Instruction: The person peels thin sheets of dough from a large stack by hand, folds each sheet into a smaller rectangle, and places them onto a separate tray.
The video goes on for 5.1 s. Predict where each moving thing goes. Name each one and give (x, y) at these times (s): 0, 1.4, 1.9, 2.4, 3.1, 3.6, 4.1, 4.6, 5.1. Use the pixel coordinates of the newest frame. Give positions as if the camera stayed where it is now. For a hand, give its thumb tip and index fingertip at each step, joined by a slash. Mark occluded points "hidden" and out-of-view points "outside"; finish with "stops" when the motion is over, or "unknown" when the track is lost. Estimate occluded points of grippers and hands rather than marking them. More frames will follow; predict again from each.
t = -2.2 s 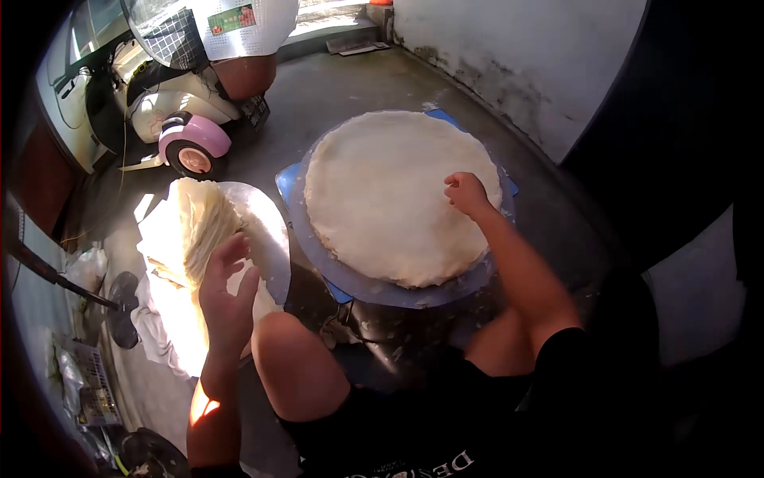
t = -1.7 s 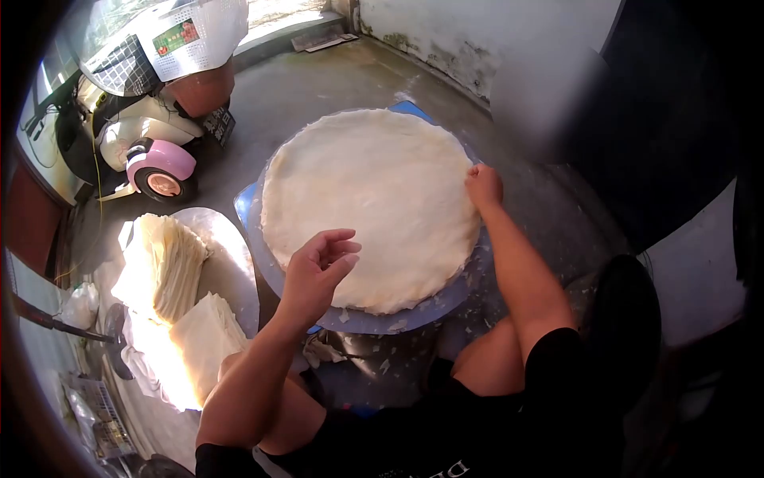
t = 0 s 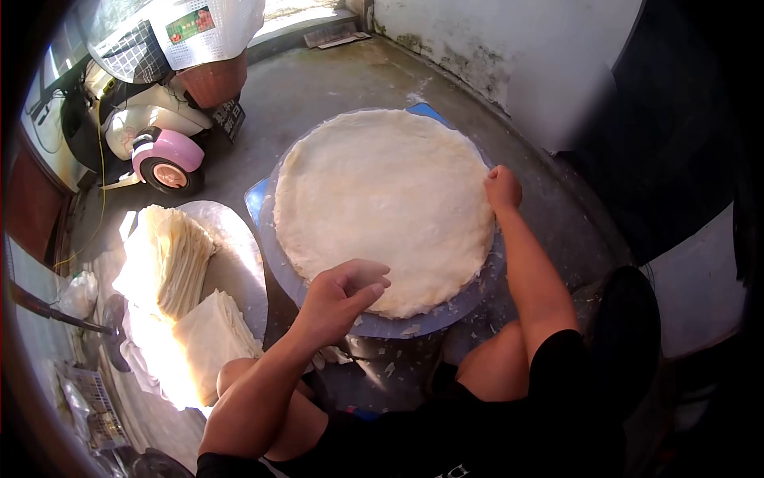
thin pale dough sheet: (383, 208) (381, 208) (383, 209) (375, 209) (370, 198) (343, 239) (223, 306) (421, 260) (441, 77)
left hand: (382, 286)/(384, 271) (381, 291)/(385, 275) (382, 293)/(388, 277) (387, 291)/(391, 275) (326, 180)/(313, 140) (261, 219)/(270, 211) (184, 320)/(179, 309) (246, 373)/(225, 340) (257, 20)/outside
right hand: (490, 179)/(491, 180) (462, 183)/(470, 175) (481, 167)/(482, 172) (402, 170)/(403, 161) (326, 272)/(313, 240) (349, 359)/(309, 323) (488, 475)/outside (578, 99)/(525, 72) (620, 22)/(612, 33)

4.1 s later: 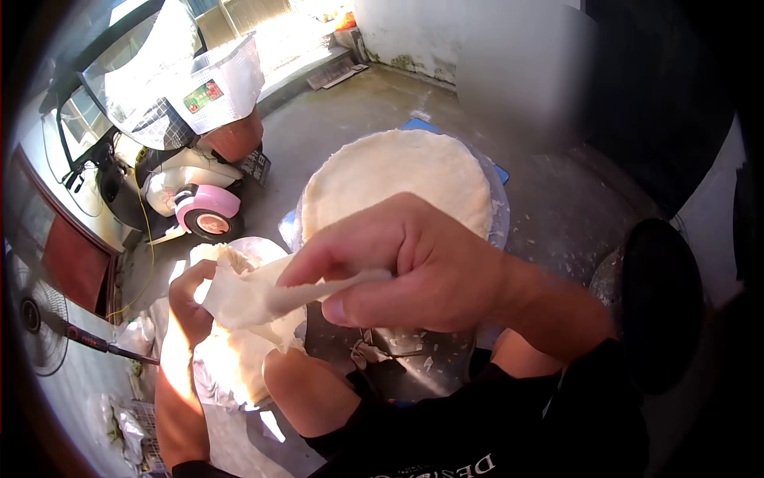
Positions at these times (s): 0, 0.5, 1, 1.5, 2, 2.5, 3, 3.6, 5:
thin pale dough sheet: (260, 296) (396, 250) (362, 104) (398, 238) (402, 215) (405, 225) (405, 226) (379, 233) (379, 230)
left hand: (228, 291)/(225, 284) (261, 307)/(252, 295) (243, 109)/(232, 87) (332, 319)/(335, 309) (320, 238)/(314, 222) (381, 270)/(384, 245) (452, 274)/(447, 242) (459, 277)/(454, 253) (430, 265)/(424, 258)
right hand: (335, 303)/(288, 299) (367, 98)/(347, 97) outside/(472, 7) (504, 277)/(499, 272) (446, 159)/(453, 155) (488, 214)/(497, 217) (498, 212)/(500, 211) (396, 228)/(401, 226) (419, 177)/(415, 179)

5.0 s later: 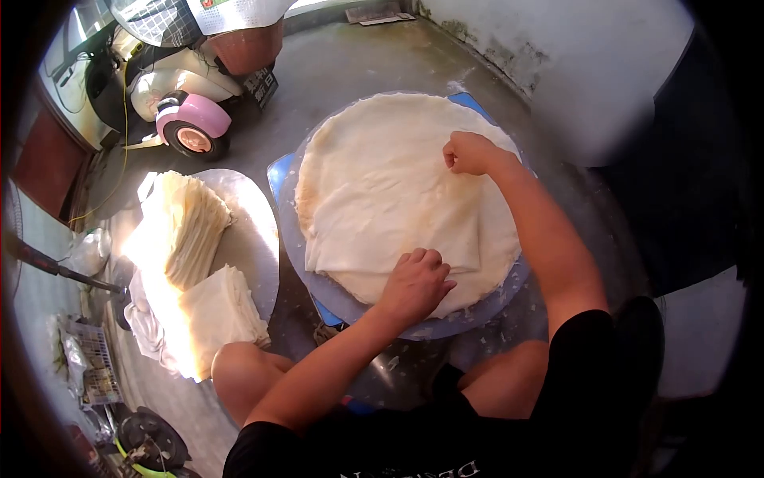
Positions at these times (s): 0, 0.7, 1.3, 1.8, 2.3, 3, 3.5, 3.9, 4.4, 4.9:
thin pale dough sheet: (396, 217) (401, 218) (396, 217) (396, 217) (396, 218) (416, 229) (413, 231) (439, 222) (453, 229) (445, 225)
left hand: (449, 286)/(443, 274) (444, 284)/(442, 274) (439, 286)/(438, 275) (437, 285)/(438, 277) (435, 283)/(439, 276) (405, 213)/(408, 204) (395, 212)/(405, 209) (400, 212)/(406, 211) (471, 184)/(473, 186) (483, 172)/(479, 183)
right hand: (460, 168)/(455, 168) (467, 161)/(461, 160) (467, 172)/(470, 169) (470, 174)/(468, 171) (489, 178)/(496, 177) (439, 268)/(442, 256) (433, 266)/(434, 264) (532, 251)/(527, 243) (534, 259)/(532, 253) (413, 270)/(408, 259)

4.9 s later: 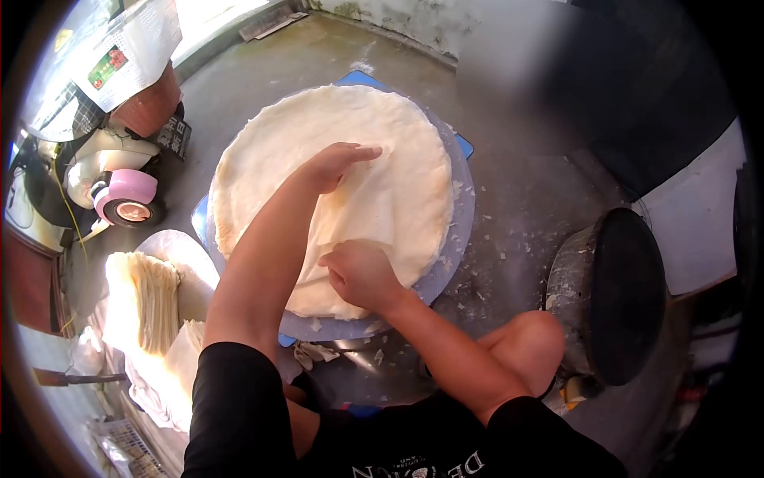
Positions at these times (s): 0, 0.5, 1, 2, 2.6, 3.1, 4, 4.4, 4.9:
thin pale dough sheet: (352, 215) (349, 221) (342, 226) (316, 226) (339, 222) (370, 215) (350, 207) (188, 278) (179, 394)
left hand: (376, 146)/(381, 158) (371, 163)/(373, 155) (364, 173)/(362, 151) (255, 278)/(260, 286) (274, 235)/(269, 240) (371, 217)/(368, 191) (203, 313)/(187, 276) (182, 397)/(180, 376) (165, 453)/(164, 423)
right hand: (335, 271)/(325, 263) (388, 241)/(383, 241) (358, 205)/(364, 170) (333, 273)/(333, 226) (319, 312)/(322, 267) (364, 284)/(368, 275) (380, 208)/(382, 196) (152, 268)/(150, 246) (154, 365)/(151, 358)

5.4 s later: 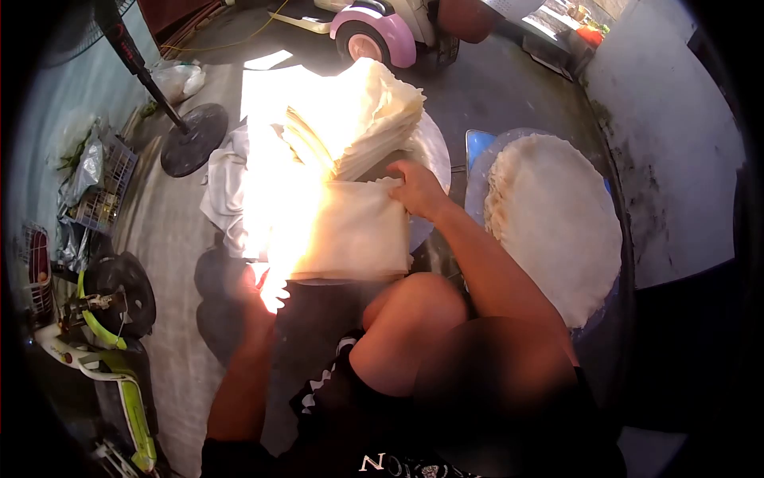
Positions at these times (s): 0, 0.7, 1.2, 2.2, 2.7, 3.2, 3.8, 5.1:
thin pale dough sheet: (338, 228) (332, 229) (336, 230) (356, 230) (378, 228) stops
left hand: (275, 278)/(287, 270) (306, 177)/(311, 182) (288, 179)/(290, 177) (333, 241)/(334, 189) (571, 295)/(595, 265) (570, 317)/(576, 304) (558, 322)/(565, 309) (555, 331)/(567, 318)
right hand: (391, 191)/(391, 170) (372, 238)/(366, 205) unknown

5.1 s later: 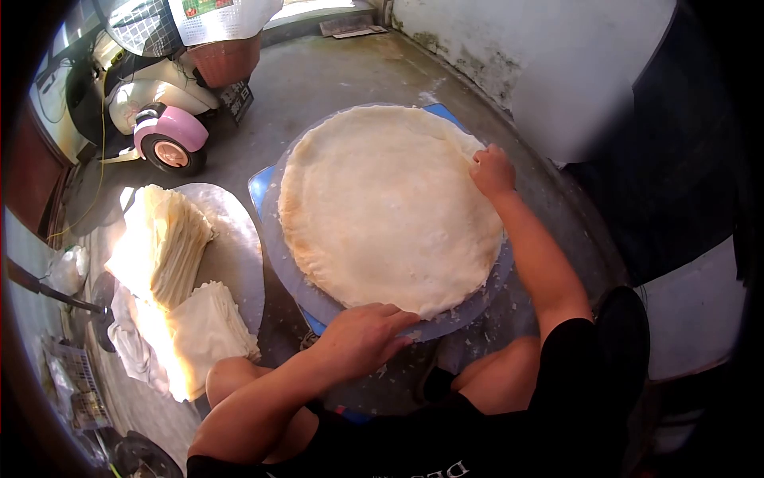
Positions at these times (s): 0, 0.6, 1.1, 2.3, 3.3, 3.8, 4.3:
thin pale dough sheet: (390, 209) (390, 209) (390, 209) (393, 212) (392, 201) (389, 190) (393, 184)
left hand: (405, 343)/(416, 318) (366, 315)/(380, 291) (361, 310)/(372, 293) (368, 308)/(376, 298) (390, 265)/(396, 262) (349, 271)/(335, 235) (349, 277)/(337, 245)
right hand: (476, 163)/(479, 162) (412, 290)/(411, 271) (418, 318)/(417, 301) (414, 314)/(413, 308) (399, 256)/(403, 257) (442, 192)/(447, 195) (340, 192)/(329, 175)

